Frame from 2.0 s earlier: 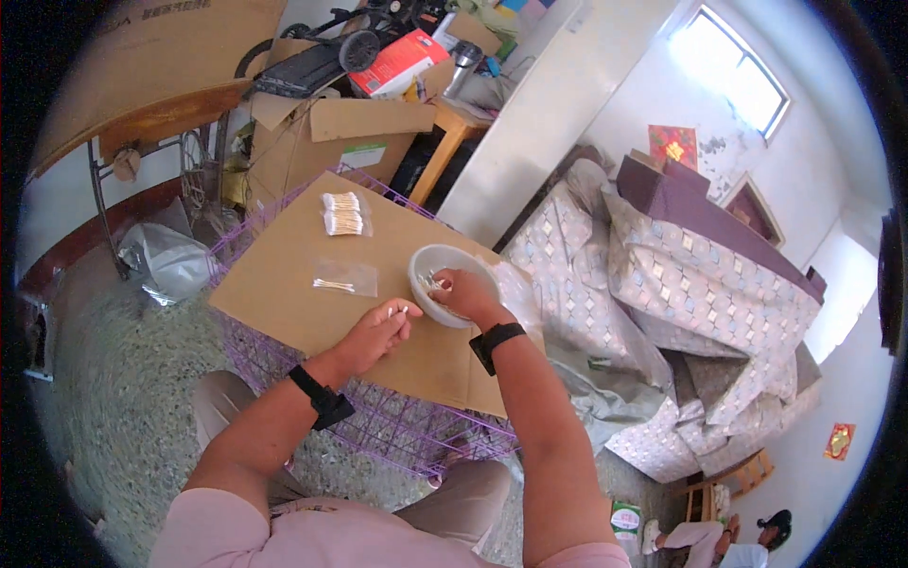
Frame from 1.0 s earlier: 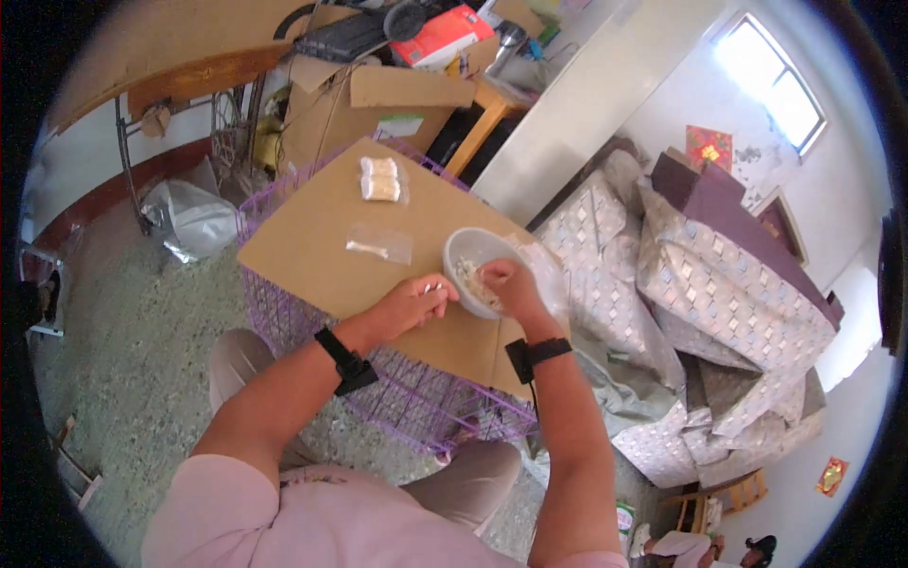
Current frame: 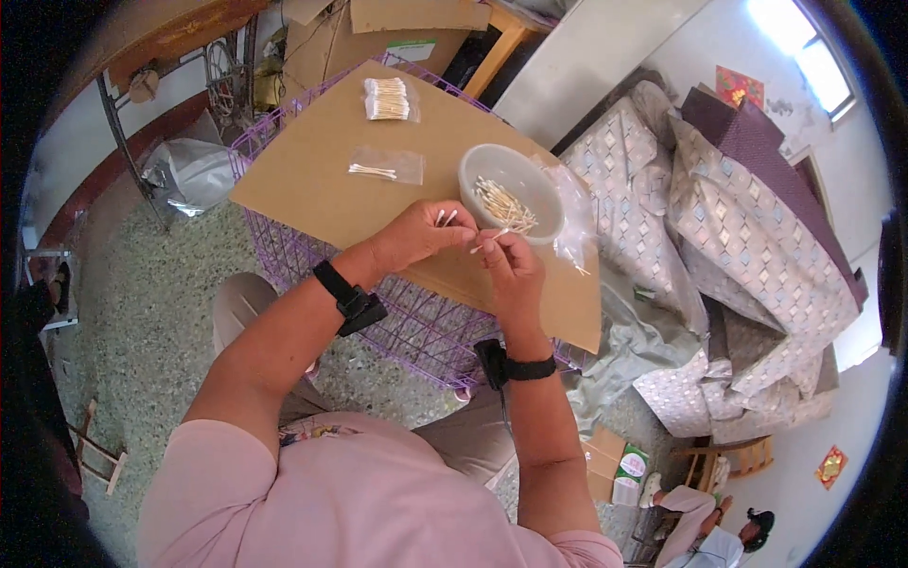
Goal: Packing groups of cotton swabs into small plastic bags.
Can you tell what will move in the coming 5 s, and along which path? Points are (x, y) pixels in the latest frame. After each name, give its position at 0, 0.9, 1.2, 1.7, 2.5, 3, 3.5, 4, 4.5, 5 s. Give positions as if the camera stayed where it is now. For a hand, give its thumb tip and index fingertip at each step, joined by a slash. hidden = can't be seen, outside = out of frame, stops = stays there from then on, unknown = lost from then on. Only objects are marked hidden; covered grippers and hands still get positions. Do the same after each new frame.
single cotton swab: (490, 240) (465, 253) (467, 245) (463, 243) (468, 260) (462, 242) (460, 240) (460, 243) (456, 233) hidden
left hand: (472, 237)/(473, 240) (469, 238)/(472, 240) (470, 236)/(472, 239) (463, 232)/(464, 236) (466, 246)/(466, 246) (457, 234)/(459, 235) (456, 236)/(460, 235) (467, 239)/(470, 242) (457, 214)/(464, 233) (453, 211)/(467, 222)
right hand: (489, 242)/(485, 238) (461, 260)/(465, 261) (465, 260)/(469, 262) (464, 261)/(468, 259) (467, 258)/(472, 262) (464, 259)/(468, 255) (461, 261)/(468, 256) (457, 260)/(473, 255) (480, 261)/(486, 259) (532, 215)/(529, 211)

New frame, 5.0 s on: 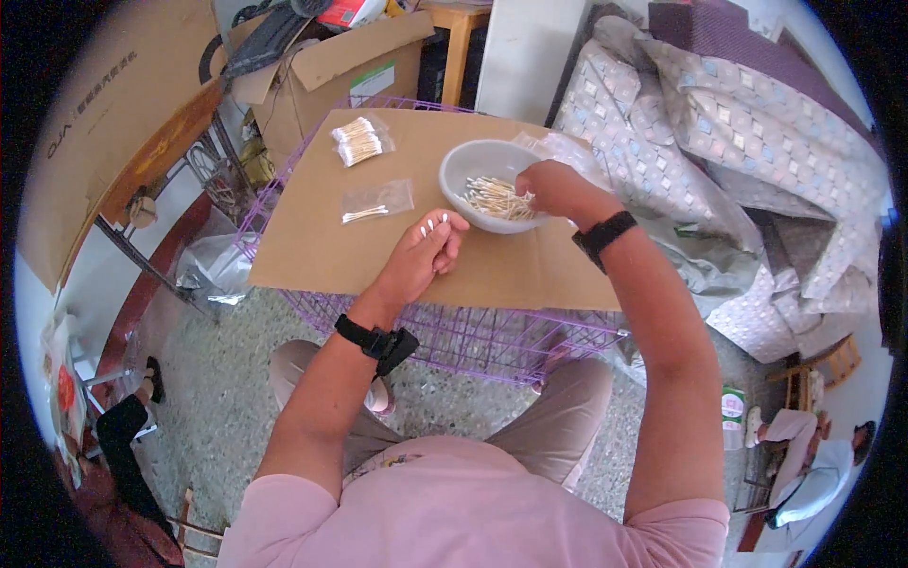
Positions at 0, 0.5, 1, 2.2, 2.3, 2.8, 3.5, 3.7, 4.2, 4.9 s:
bunch of cotton swabs: (431, 226) (433, 229) (432, 231) (428, 233) (431, 234) (434, 235) (440, 238) (439, 234) (449, 242) (435, 236)
single cotton swab: hidden (514, 197) (491, 225) (468, 245) (468, 245) (469, 246) (473, 246) (469, 246) (485, 250) (470, 244)
left hand: (446, 224)/(464, 229) (450, 226)/(466, 226) (462, 235)/(468, 229) (463, 240)/(468, 239) (462, 239)/(467, 238) (465, 240)/(469, 240) (471, 242)/(476, 244) (465, 236)/(472, 242) (477, 248)/(480, 250) (464, 239)/(472, 240)
right hand: (534, 195)/(529, 192) (521, 193)/(518, 192) (507, 229)/(495, 223) (473, 260)/(475, 253) (472, 262)/(476, 257) (476, 261)/(478, 255) (477, 264)/(481, 258) (480, 260)/(482, 256) (490, 255)/(489, 249) (481, 259)/(480, 255)

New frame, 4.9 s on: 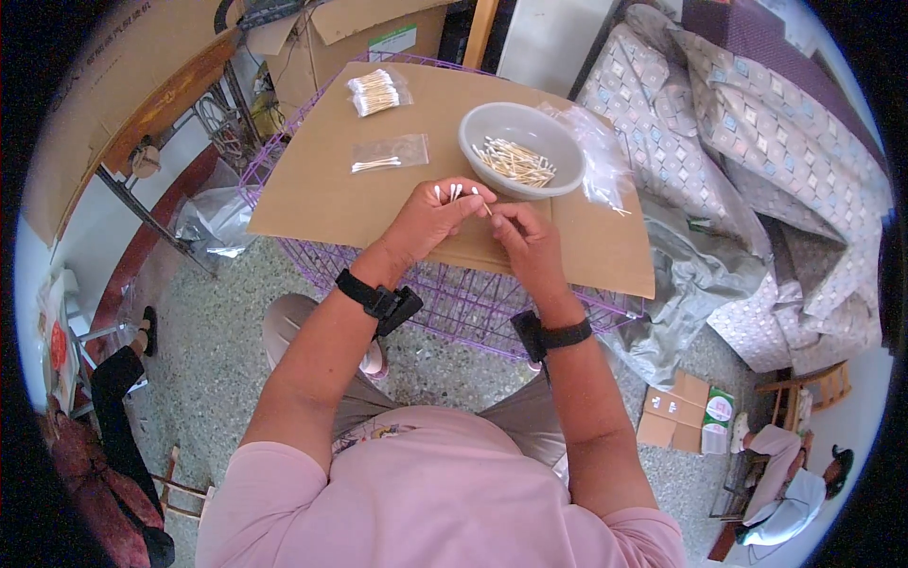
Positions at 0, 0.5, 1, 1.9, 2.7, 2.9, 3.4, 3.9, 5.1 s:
single cotton swab: hidden hidden hidden hidden (545, 145) (512, 191) (497, 212) (501, 216) (503, 227)
left hand: (480, 199)/(488, 201) (483, 200)/(491, 204) (473, 187)/(481, 208) (478, 180)/(494, 194) (482, 188)/(497, 195) (479, 188)/(492, 192) (486, 200)/(494, 201) (491, 207)/(500, 209) (494, 213)/(497, 211)
right hand: (495, 221)/(495, 218) (490, 226)/(498, 222) (494, 222)/(498, 222) (542, 182)/(542, 172) (561, 155)/(566, 156) (524, 211)/(520, 209) (499, 225)/(498, 228) (505, 232)/(505, 230) (505, 226)/(506, 228)

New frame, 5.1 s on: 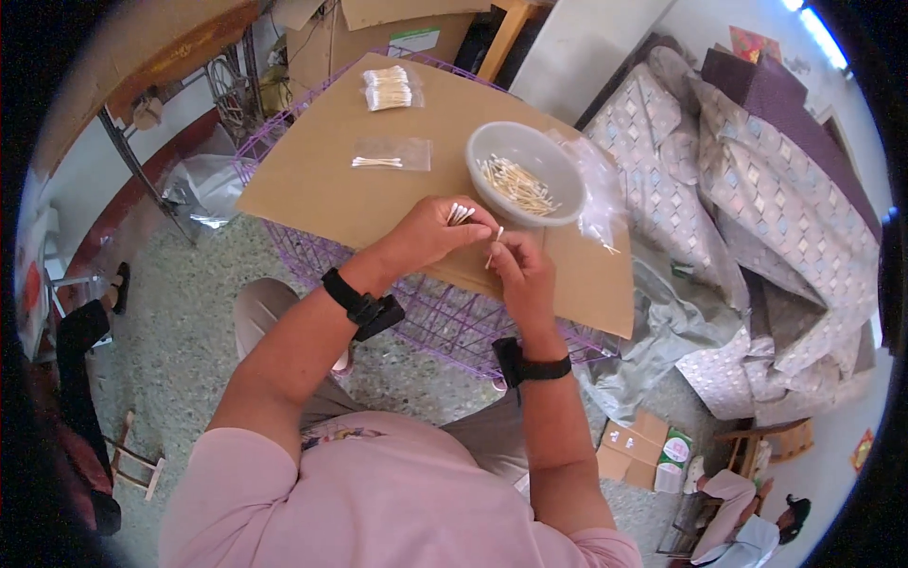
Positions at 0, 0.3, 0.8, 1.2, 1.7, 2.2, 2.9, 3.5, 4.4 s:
bunch of cotton swabs: (460, 214) (460, 216) (456, 214) (459, 214) (473, 230) (452, 335) (443, 368) (443, 371) (463, 356)
single cotton swab: (494, 247) (489, 249) (485, 235) (485, 230) hidden hidden hidden hidden hidden
left hand: (487, 232)/(491, 231) (487, 232)/(489, 233) (485, 230)/(488, 229) (487, 228)/(492, 233) (492, 235)/(502, 244) (466, 341)/(471, 367) (464, 390)/(467, 401) (446, 380)/(448, 393) (357, 509)/(412, 524)
right hand: (495, 246)/(496, 248) (487, 248)/(492, 248) (484, 252)/(490, 251) (484, 250)/(491, 250) (476, 258)/(482, 257) (519, 315)/(513, 265) (457, 347)/(443, 322) (455, 369)/(455, 367) (488, 355)/(483, 350)

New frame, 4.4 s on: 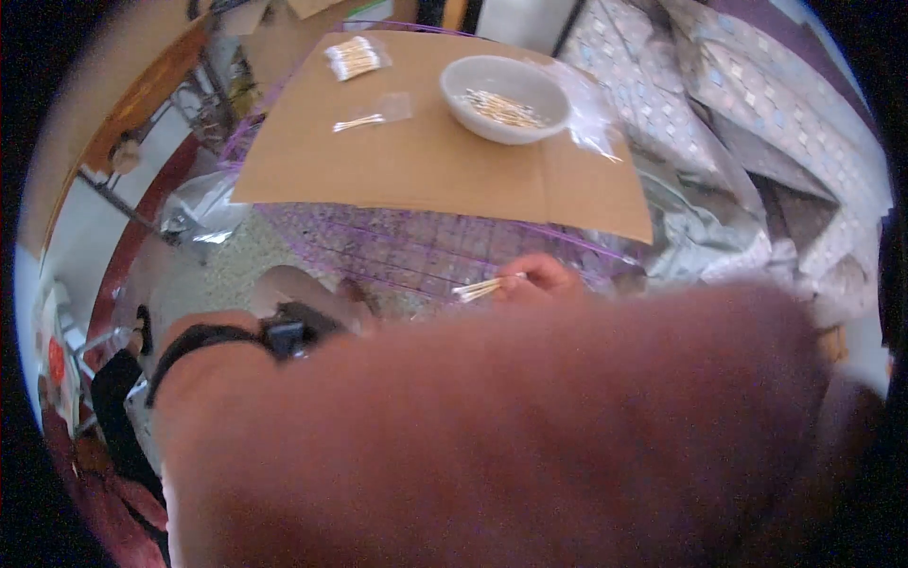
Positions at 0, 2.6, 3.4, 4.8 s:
bunch of cotton swabs: (482, 287) (514, 276) (520, 228) (547, 179)
small clear plastic bag with a few swabs: (372, 114) (372, 114) (430, 174) (502, 201)
left hand: (385, 438)/(442, 437) (264, 84)/(276, 66) (397, 182)/(415, 154) (504, 173)/(511, 167)
right hand: (507, 280)/(501, 277) (532, 272)/(527, 268) (546, 227)/(542, 227) (566, 184)/(566, 178)

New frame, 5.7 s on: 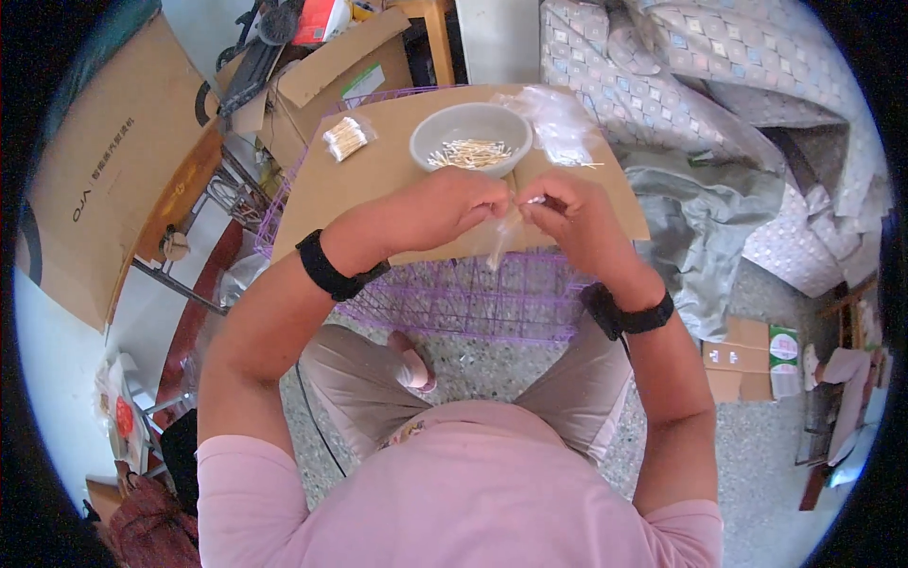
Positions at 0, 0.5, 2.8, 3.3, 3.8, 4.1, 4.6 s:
bunch of cotton swabs: (525, 203) (504, 195) hidden hidden hidden hidden hidden
small clear plastic bag with a few swabs: (498, 234) (472, 222) (360, 188) stops
left hand: (491, 218)/(493, 212) (482, 203)/(480, 194) (157, 476)/(155, 485) (198, 443)/(206, 449) (248, 403)/(263, 408) (297, 357)/(317, 366) (334, 333)/(358, 348)
right hand: (529, 211)/(527, 203) (505, 205)/(506, 196) (523, 221)/(525, 215) (506, 180)/(504, 180) (448, 161)/(459, 160) (446, 166)/(463, 166) (469, 187)/(478, 175)

